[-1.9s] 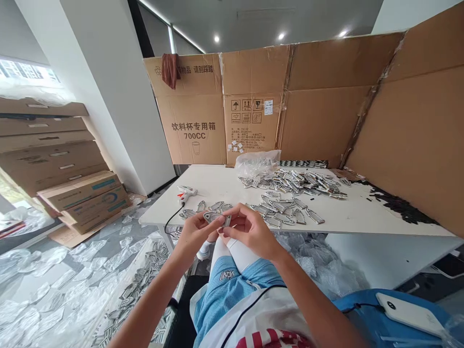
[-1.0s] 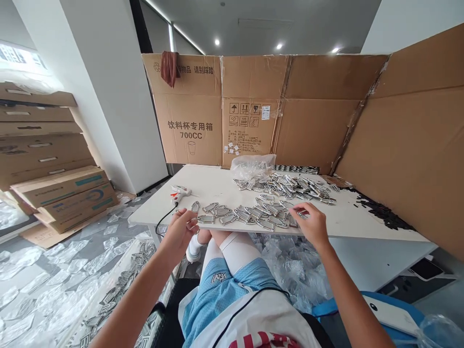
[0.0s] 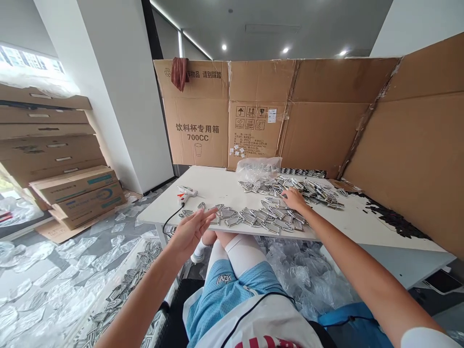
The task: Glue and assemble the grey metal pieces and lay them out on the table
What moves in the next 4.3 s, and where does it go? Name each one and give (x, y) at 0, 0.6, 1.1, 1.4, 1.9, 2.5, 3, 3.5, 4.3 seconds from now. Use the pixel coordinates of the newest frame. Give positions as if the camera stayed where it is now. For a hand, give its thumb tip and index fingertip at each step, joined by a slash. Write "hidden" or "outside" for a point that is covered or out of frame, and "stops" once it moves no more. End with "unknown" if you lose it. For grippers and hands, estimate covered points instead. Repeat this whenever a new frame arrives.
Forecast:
grey metal piece: hidden (293, 181) (240, 215) (235, 225) (234, 229) (234, 233) (232, 231) (229, 222) (308, 205)
left hand: (206, 211)/(208, 209) (222, 219)/(219, 225) (233, 224)/(232, 229) (233, 227)/(232, 224) (231, 227)/(233, 227) (229, 230)/(225, 234) (232, 225)/(222, 242) (227, 214)/(222, 231) (216, 227)/(220, 221)
right hand: (282, 198)/(282, 196) (293, 180)/(291, 178) (247, 205)/(247, 208) (240, 211)/(241, 214) (237, 215)/(237, 216) (234, 217)/(235, 217) (236, 215)/(237, 215) (224, 227)/(222, 219) (307, 207)/(308, 207)

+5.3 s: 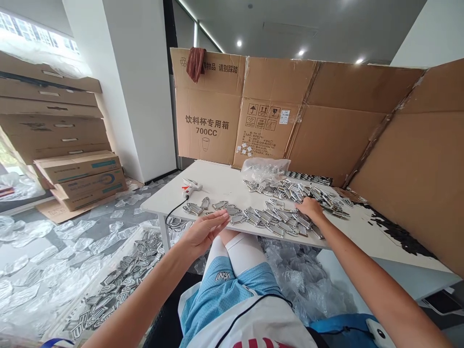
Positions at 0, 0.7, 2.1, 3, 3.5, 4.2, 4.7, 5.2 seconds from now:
grey metal piece: hidden (293, 199) (239, 221) (239, 219) (230, 218) (261, 217) (311, 215) hidden
left hand: (228, 217)/(227, 212) (229, 207)/(222, 217) (235, 218)/(231, 221) (233, 217)/(216, 225) (239, 219)/(228, 224) (238, 217)/(231, 225) (211, 211)/(217, 202) (202, 208)/(204, 194)
right hand: (296, 206)/(301, 207) (293, 195)/(297, 204) (237, 227)/(244, 226) (238, 227)/(246, 234) (238, 228)/(243, 227) (255, 216)/(256, 217) (314, 214)/(315, 218) (301, 203)/(306, 202)

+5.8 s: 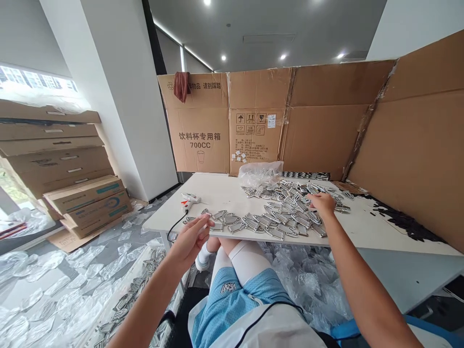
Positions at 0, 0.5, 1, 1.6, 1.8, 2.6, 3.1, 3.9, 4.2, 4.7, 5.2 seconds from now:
grey metal piece: (308, 199) (271, 200) (226, 220) (225, 228) (226, 230) (221, 227) (220, 225) (229, 228) (231, 226) (324, 206) (317, 209)
left hand: (212, 214)/(212, 217) (219, 220)/(219, 226) (226, 224)/(222, 228) (224, 224)/(221, 226) (224, 224)/(221, 227) (221, 232)/(211, 237) (230, 228)/(223, 235) (227, 220)/(213, 236) (226, 219)/(216, 233) (199, 222)/(195, 209) unknown
right hand: (307, 197)/(310, 200) (273, 202)/(279, 203) (229, 229)/(233, 216) (227, 231)/(229, 221) (226, 233)/(229, 221) (222, 237)/(225, 226) (228, 234)/(227, 230) (226, 237)/(226, 228) (232, 232)/(229, 227) (326, 209)/(326, 209) (319, 208)/(318, 211)

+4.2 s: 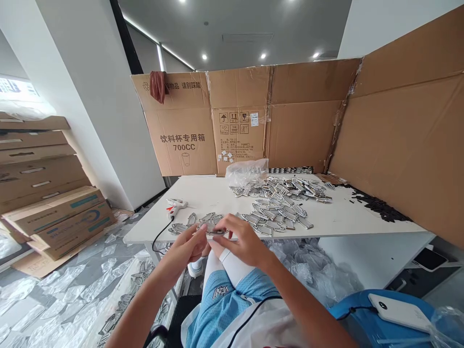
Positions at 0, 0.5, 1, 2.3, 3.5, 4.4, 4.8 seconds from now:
grey metal piece: (215, 232) (309, 201) (303, 204) hidden hidden hidden hidden
grey metal piece: hidden hidden hidden (284, 192) (221, 230) (216, 234) (216, 236)
left hand: (209, 225)/(201, 241) (183, 231)/(179, 217) unknown
right hand: (216, 238)/(214, 233) (310, 203)/(310, 203) (304, 202)/(304, 206) (280, 191)/(284, 188) (220, 235)/(224, 223) (217, 245)/(214, 230) (216, 246)/(211, 230)

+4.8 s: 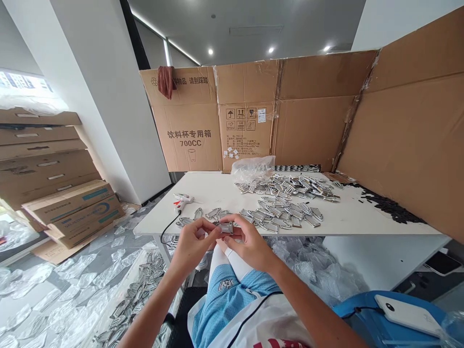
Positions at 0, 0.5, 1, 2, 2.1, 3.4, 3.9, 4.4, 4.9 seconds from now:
grey metal piece: (225, 228) (225, 229) (223, 229) (226, 227) (265, 200) (328, 213) stops
grey metal piece: hidden hidden hidden hidden hidden hidden (261, 199) (233, 247) (238, 247)
left hand: (223, 228)/(217, 236) (225, 229)/(219, 237) (223, 228)/(207, 236) (227, 224)/(218, 235) (220, 222)/(212, 222) (214, 223)/(216, 224) (221, 221)/(221, 238) (223, 224)/(227, 229) (235, 240)/(230, 242)
right hand: (224, 238)/(219, 223) (223, 240)/(214, 222) (223, 241)/(214, 223) (230, 234)/(235, 232) (268, 207)/(271, 207) unknown

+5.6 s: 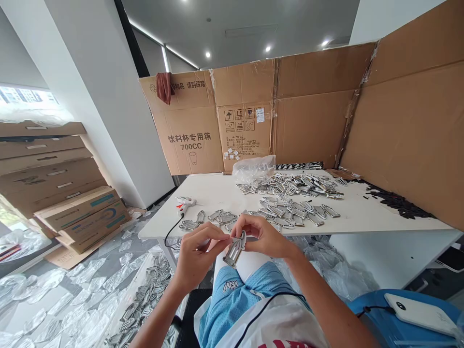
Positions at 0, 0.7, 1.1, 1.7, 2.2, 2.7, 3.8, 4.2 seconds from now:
grey metal piece: (235, 249) (237, 251) (237, 252) (235, 245) (235, 240) (233, 231) hidden hidden
left hand: (232, 240)/(230, 244) (235, 245)/(237, 249) (225, 229)/(235, 238) (227, 229)/(231, 245) (233, 235)/(226, 251) (223, 225)/(218, 239) (209, 230)/(215, 227) (211, 231)/(216, 226)
right hand: (236, 255)/(240, 239) (233, 254)/(236, 241) (233, 251)/(235, 239) (240, 240)/(239, 240) (244, 236)/(237, 237) (227, 237)/(231, 234) (267, 198)/(264, 199) (273, 196)/(270, 195)

